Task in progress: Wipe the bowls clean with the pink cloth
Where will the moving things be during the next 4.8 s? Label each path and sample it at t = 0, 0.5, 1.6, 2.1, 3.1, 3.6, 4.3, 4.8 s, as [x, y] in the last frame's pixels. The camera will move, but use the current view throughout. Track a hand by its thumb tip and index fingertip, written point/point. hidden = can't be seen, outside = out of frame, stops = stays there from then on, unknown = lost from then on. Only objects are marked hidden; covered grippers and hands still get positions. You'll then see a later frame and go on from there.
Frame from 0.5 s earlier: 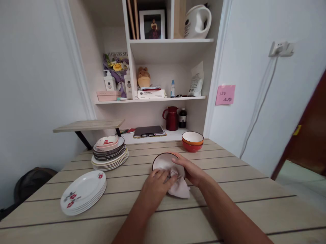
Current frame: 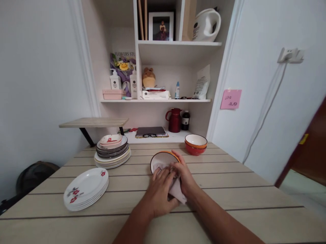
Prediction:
pink cloth: [174, 184] [171, 184] [169, 174] [168, 174] [170, 172] [165, 170] [173, 175] [171, 179]
left hand: [178, 198]/[177, 171] [172, 187]/[174, 177] [169, 184]/[174, 183] [170, 181]/[174, 175] [172, 182]/[176, 178] [167, 178]/[171, 172] [169, 182]/[176, 176] [168, 182]/[174, 178]
right hand: [171, 164]/[172, 151] [168, 165]/[169, 152] [174, 166]/[170, 155] [173, 163]/[171, 153] [175, 158]/[171, 153] [170, 166]/[170, 150] [176, 157]/[172, 152] [173, 165]/[172, 151]

